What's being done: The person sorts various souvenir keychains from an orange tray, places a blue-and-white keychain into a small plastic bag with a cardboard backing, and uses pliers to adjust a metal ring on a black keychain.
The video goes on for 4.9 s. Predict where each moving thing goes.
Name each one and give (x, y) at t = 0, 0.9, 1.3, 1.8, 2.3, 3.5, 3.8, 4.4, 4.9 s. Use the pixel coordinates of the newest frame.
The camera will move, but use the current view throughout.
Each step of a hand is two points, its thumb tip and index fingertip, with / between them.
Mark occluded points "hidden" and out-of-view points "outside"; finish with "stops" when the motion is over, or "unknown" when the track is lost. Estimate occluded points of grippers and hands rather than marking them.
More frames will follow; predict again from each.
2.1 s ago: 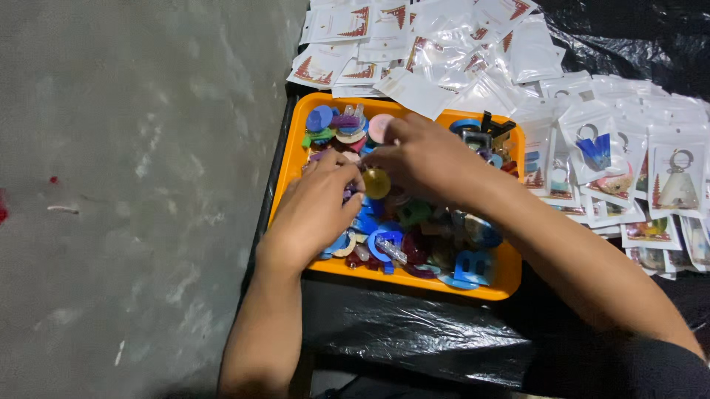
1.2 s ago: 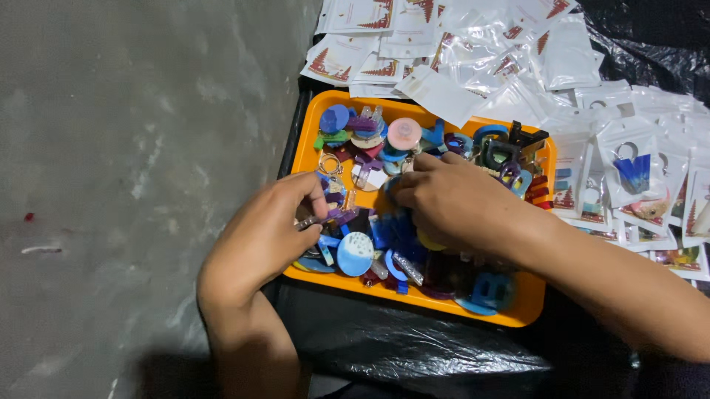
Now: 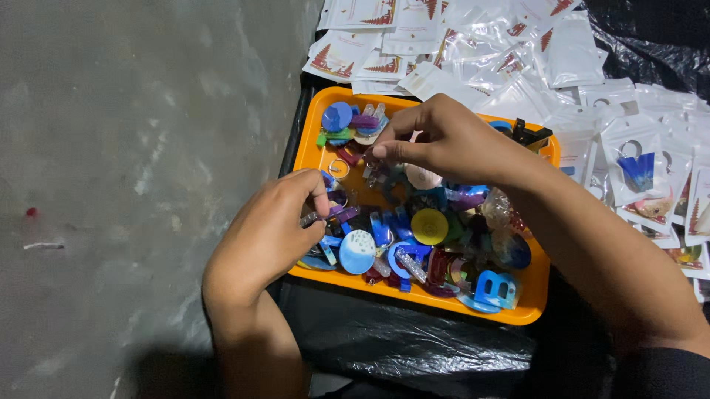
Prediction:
left hand: (319, 223)/(316, 224) (319, 217)/(317, 219) (317, 218)/(312, 217) (315, 219)/(309, 221) (319, 225)/(309, 226) (308, 173)/(307, 165) (313, 172)/(309, 162) stops
right hand: (373, 147)/(375, 161) (370, 149)/(377, 159) (367, 149)/(372, 160) (348, 188)/(334, 175) (366, 195)/(354, 167) (386, 197)/(378, 160) (356, 252)/(351, 210) (394, 194)/(374, 177) (375, 219)/(355, 204)

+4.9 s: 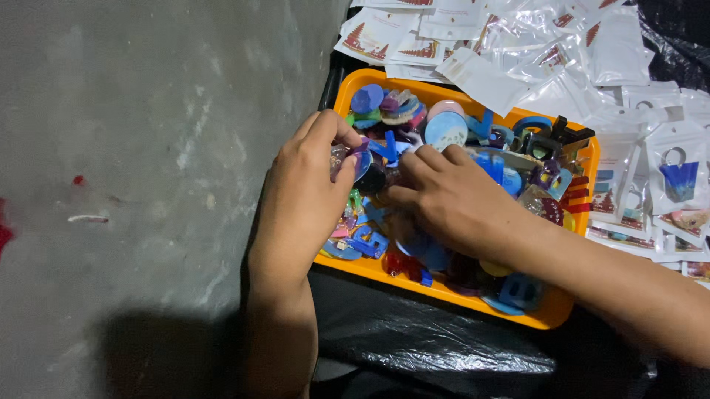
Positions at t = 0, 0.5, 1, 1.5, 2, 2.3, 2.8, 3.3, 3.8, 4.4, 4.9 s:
yellow round charm: (497, 265) (497, 265) (497, 265) (497, 265) (497, 265) (497, 265) (497, 265) (497, 265) (497, 265) (466, 245) hidden
left hand: (353, 160)/(353, 146) (354, 158)/(353, 147) (356, 161)/(354, 148) (357, 162)/(355, 150) (399, 199)/(410, 189) (443, 211)/(449, 215) (453, 223)/(440, 233) (415, 184)/(413, 180) (509, 252)/(540, 230) (473, 243)/(455, 216) (496, 274)/(512, 258)
right hand: (404, 211)/(384, 194) (414, 225)/(395, 206) (411, 210)/(423, 198) (419, 206)/(408, 191) (454, 194)/(452, 183) (474, 188)/(476, 185) (472, 190)/(477, 189) (490, 205)/(476, 173) (508, 243)/(509, 223) (560, 287)/(551, 269) (548, 217)/(560, 205)

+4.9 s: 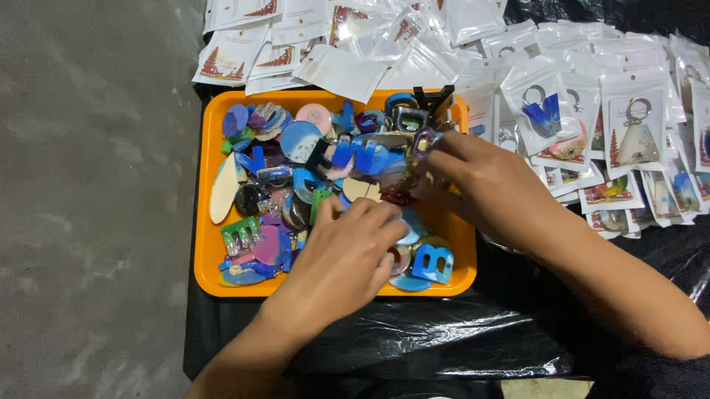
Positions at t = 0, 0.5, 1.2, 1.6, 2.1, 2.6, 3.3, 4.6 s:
left hand: (389, 257)/(399, 237) (395, 253)/(405, 213) (368, 263)/(345, 234) (368, 262)/(344, 220) (370, 261)/(344, 219) (369, 261)/(344, 218) (339, 207)/(354, 168) (362, 239)/(327, 188)
right hand: (421, 188)/(429, 174) (403, 151)/(415, 147) (392, 212)/(351, 184) (386, 198)/(390, 164) (369, 192)/(361, 179) (367, 185)/(362, 173) (376, 180)/(376, 166) (405, 198)/(405, 192)

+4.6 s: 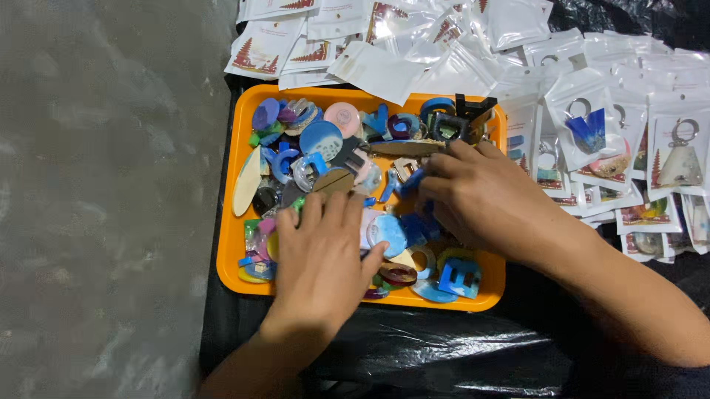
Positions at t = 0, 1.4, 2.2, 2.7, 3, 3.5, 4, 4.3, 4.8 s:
blue and sand surfboard charm: hidden (419, 210) (419, 210) (419, 210) (419, 210) (419, 210) (419, 210) (462, 300) (475, 339)
cream surfboard charm: (399, 259) (399, 259) (399, 259) (399, 259) (399, 259) (399, 259) (399, 259) (394, 232) (385, 189)
blue marbled round charm: (387, 235) (386, 218) (389, 225) (390, 220) (388, 212) (388, 212) (388, 212) (392, 229) (371, 213)
left hand: (388, 245)/(356, 190) (345, 225)/(356, 206) (393, 238)/(380, 212) (390, 226)/(373, 203) (332, 210)/(367, 168) (349, 194)/(359, 174) (343, 181)/(357, 169) (406, 247)/(396, 193) (381, 228)/(375, 215)
right hand: (436, 206)/(436, 200) (456, 216)/(422, 210) (423, 179)/(412, 176) (443, 179)/(451, 171) (437, 174)/(447, 173) (430, 173)/(432, 169) (428, 188)/(418, 179) (430, 242)/(421, 237) (434, 213)/(437, 185)

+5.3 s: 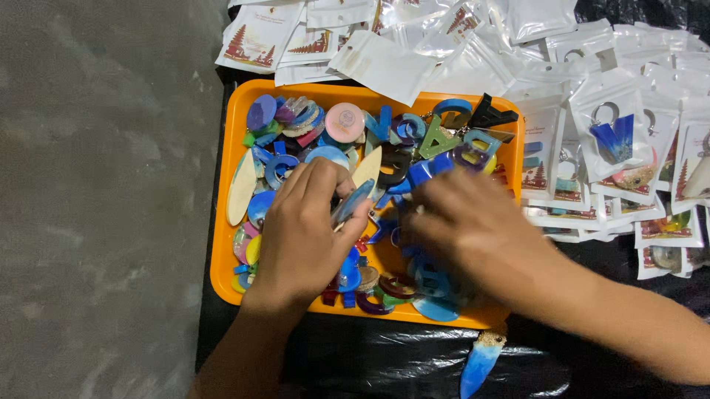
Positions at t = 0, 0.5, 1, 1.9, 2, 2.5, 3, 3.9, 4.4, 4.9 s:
cream surfboard charm: (367, 171) (362, 178) (364, 178) (355, 182) (354, 183) (363, 200) (394, 159) (404, 150) stops
blue marbled round charm: (354, 202) (346, 199) (346, 198) (328, 183) (326, 185) (326, 176) (335, 170) (331, 177) hidden hidden
left hand: (364, 201)/(341, 198) (355, 197)/(337, 193) (356, 195)/(337, 192) (341, 187)/(339, 155) (341, 188)/(340, 159) (337, 187)/(332, 153) (325, 181)/(319, 164) (299, 181)/(297, 168) (302, 183)/(295, 167) (313, 188)/(306, 169)
right hand: (421, 236)/(412, 221) (416, 230)/(421, 214) (452, 214)/(454, 231) (389, 307)/(354, 281) (387, 316)/(358, 283) (378, 279)/(357, 253) (414, 249)/(405, 230) (385, 271)/(349, 264) (404, 224)/(406, 209) (403, 225)/(385, 211)

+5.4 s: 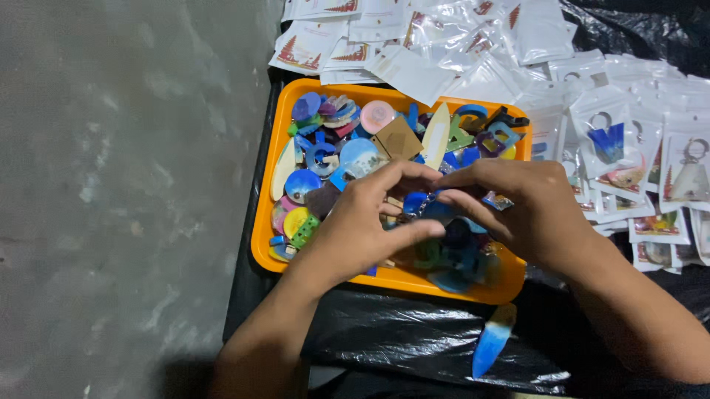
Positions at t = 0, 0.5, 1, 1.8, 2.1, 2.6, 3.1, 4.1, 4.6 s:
blue and sand heart keychain: (427, 207) (436, 197) (433, 192) (440, 162) (616, 24) outside outside outside (491, 191)
blue and sand surfboard charm: (493, 340) (489, 346) (500, 267) (459, 210) (445, 190) (445, 190) (445, 190) (445, 190) hidden
small plastic bag with printed card: hidden hidden hidden hidden hidden hidden hidden outside (465, 253)
left hand: (442, 230)/(440, 179) (410, 185)/(436, 167) (408, 190)/(423, 164) (420, 198)/(446, 161) (397, 179)/(389, 139) (307, 134)/(299, 111) (284, 134)/(274, 115) (302, 137)/(299, 121) (471, 308)/(507, 208)
right hand: (442, 203)/(439, 189) (510, 370)/(475, 335) (515, 303)/(517, 277) (425, 172)/(417, 162) (555, 41)/(546, 36) (428, 24)/(436, 9) (387, 15)/(422, 4) outside (477, 228)/(494, 213)

